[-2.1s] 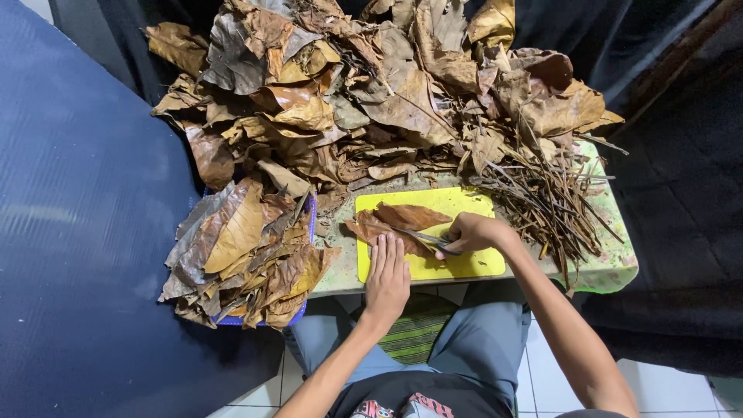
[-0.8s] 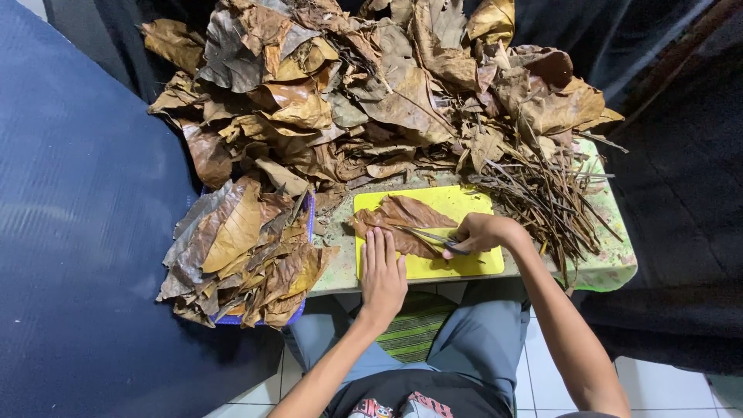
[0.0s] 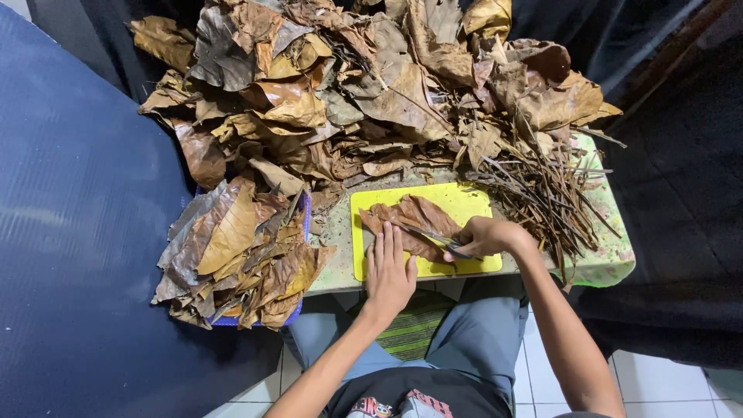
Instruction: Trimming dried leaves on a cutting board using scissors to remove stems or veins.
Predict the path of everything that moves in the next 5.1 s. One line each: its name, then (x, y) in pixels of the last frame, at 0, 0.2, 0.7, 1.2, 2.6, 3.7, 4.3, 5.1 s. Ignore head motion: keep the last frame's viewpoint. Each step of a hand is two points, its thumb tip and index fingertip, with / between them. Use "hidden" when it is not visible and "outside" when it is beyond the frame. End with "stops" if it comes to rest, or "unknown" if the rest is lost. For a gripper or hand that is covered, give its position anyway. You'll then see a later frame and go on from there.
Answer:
black-handled scissors: (440, 240) (439, 239) (432, 238) (427, 237) (400, 227) (502, 281) (522, 273) (494, 268)
wrinkled reddish-brown leaf half: (427, 215) (426, 215) (421, 214) (419, 213) (405, 210) (430, 213) stops
left hand: (414, 257)/(398, 228) (416, 257)/(399, 228) (413, 257)/(398, 227) (413, 257)/(398, 229) (412, 259)/(399, 233) (449, 268)/(448, 239) (441, 272)/(444, 250) (442, 276)/(445, 251)
right hand: (452, 254)/(472, 258) (445, 256)/(465, 258) (441, 254)/(460, 253) (434, 253)/(452, 251) (414, 242)/(426, 238) (510, 304)/(531, 311) (517, 290)/(525, 291) (500, 284)/(507, 289)

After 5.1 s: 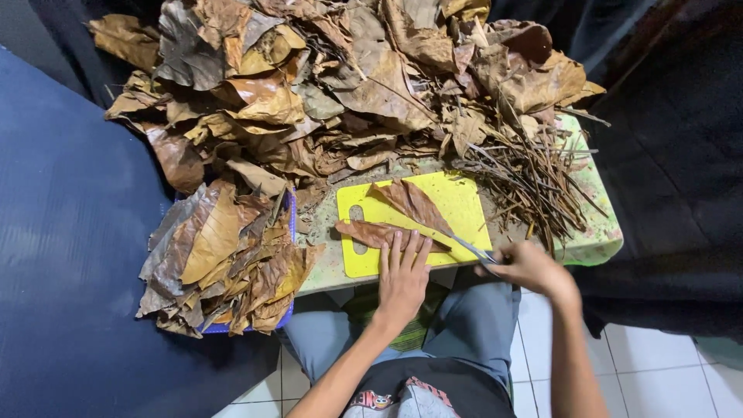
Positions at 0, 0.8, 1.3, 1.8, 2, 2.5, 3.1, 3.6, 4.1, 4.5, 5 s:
black-handled scissors: (481, 254) (488, 270) (485, 269) (480, 265) (478, 262) (473, 256) (467, 249) (460, 245) (451, 242) (445, 241) (441, 240)
left hand: (430, 266)/(432, 240) (435, 268)/(434, 239) (434, 268)/(430, 240) (434, 268)/(423, 241) (433, 269)/(423, 243) (433, 269)/(421, 242) (421, 264)/(406, 235) (412, 262)/(405, 235) stops
right hand: (487, 270)/(494, 274) (490, 286)/(517, 292) (488, 286)/(512, 289) (483, 277)/(508, 283) (474, 277)/(502, 280) (467, 269)/(497, 270) (463, 266)/(493, 267) (461, 262)/(489, 260) (458, 258)/(482, 255) (452, 252)/(475, 254) (449, 256)/(474, 253)

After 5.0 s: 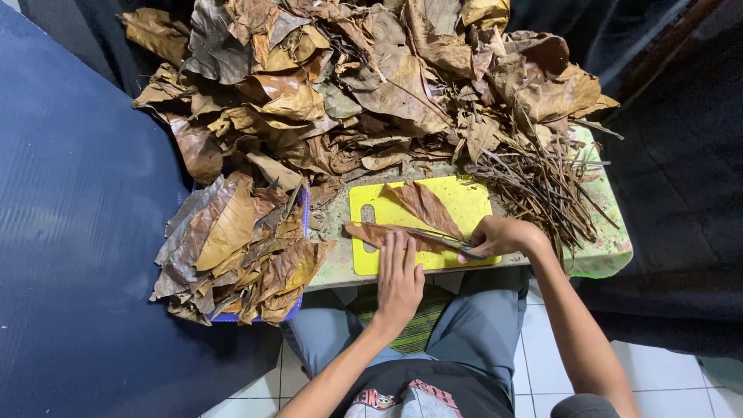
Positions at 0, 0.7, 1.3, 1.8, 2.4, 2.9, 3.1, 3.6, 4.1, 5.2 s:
black-handled scissors: (454, 244) (447, 238) (439, 238) (433, 237) (452, 239) (450, 238) (445, 238) (442, 234) (437, 233) (418, 230)
long reddish-brown leaf half: (390, 237) (387, 235) (385, 237) (384, 237) (408, 236) (406, 235) (406, 235) (405, 235) (404, 235) (396, 233)
right hand: (461, 261)/(486, 259) (456, 255)/(475, 253) (454, 250)/(469, 250) (446, 251)/(460, 247) (468, 255)/(481, 258) (463, 254)/(479, 257) (460, 251)/(474, 255) (461, 250)/(474, 247) (455, 248)/(468, 244) (437, 249)/(451, 245)

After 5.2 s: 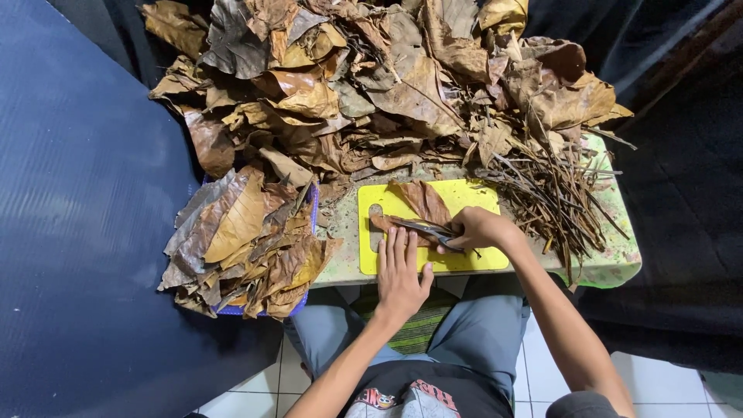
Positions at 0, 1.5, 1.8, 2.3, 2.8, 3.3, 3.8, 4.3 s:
black-handled scissors: (430, 230) (415, 227) (415, 227) (425, 227) (416, 227) (409, 225) (409, 223) (427, 205)
thin leaf stem: (469, 247) (460, 244) (458, 244) (467, 246) (458, 247) (450, 241) (452, 235) (464, 224)
right hand: (448, 250)/(462, 246) (434, 241)/(449, 237) (430, 240)/(447, 236) (441, 246)/(459, 240) (427, 244)/(447, 239) (420, 239)/(440, 234) (427, 233)/(441, 228) (443, 223)/(451, 217)

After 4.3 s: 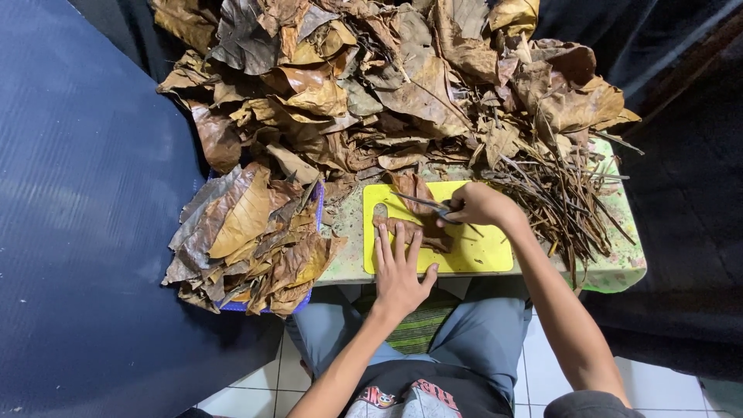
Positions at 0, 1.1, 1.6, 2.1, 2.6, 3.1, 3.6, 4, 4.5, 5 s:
black-handled scissors: (432, 206) (477, 220) stops
long reddish-brown leaf half: (411, 232) (416, 234) (417, 234) (417, 231) (416, 237) (423, 191) (419, 189) (424, 206) (433, 217) (275, 185)
wrinkled reddish-brown leaf half: (412, 190) (412, 190) (412, 190) (412, 190) (412, 190) (428, 201) (416, 179) (429, 205) (436, 219) (280, 183)
thin leaf stem: (469, 225) (494, 235) (493, 241) hidden hidden hidden hidden hidden hidden hidden
left hand: (437, 266)/(418, 234) (439, 268)/(422, 235) (441, 268)/(423, 234) (441, 264)/(424, 230) (419, 262)/(421, 238) (412, 190)/(424, 179) (403, 207)/(420, 191) (423, 222)/(428, 208) (427, 228)/(432, 209) (270, 200)/(280, 192)
right hand: (448, 223)/(457, 218) (492, 240)/(497, 233) (491, 261)/(494, 249) (566, 201)/(582, 190) (451, 255)/(437, 246) (444, 207)/(437, 200) (430, 221)/(432, 204) (446, 233)/(442, 218) (450, 225)/(441, 216) (302, 198)/(287, 187)

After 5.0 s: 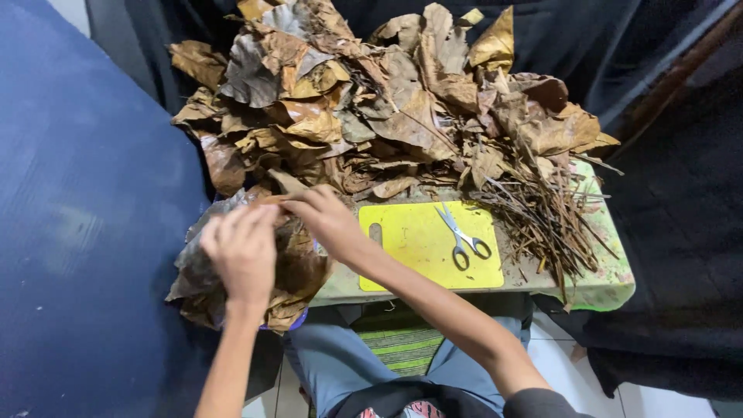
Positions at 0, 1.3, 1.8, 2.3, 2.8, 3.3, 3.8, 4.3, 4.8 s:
long reddish-brown leaf half: (273, 201) (268, 223) stops
small tan leaf piece: (394, 187) (400, 194) (260, 193) (248, 219) (238, 232) stops
broad oval grey-brown leaf: (411, 125) (411, 125) (411, 125) (411, 125) (406, 115) (411, 106) (392, 134) (388, 237) (387, 239)
left hand: (269, 215)/(278, 208) (391, 208)/(398, 197) (265, 210)/(270, 192) (248, 251)/(238, 216) (411, 168)/(429, 144) (443, 126)/(455, 98) (443, 140)/(463, 110) (434, 270)/(438, 245) (432, 272)/(436, 243)
right hand: (297, 213)/(284, 203) (406, 203)/(402, 200) (272, 206)/(265, 196) (272, 226)/(264, 226) (442, 157)/(447, 129) (459, 126)/(456, 112) (474, 131)/(461, 117) (458, 264)/(454, 245) (472, 261)/(483, 252)

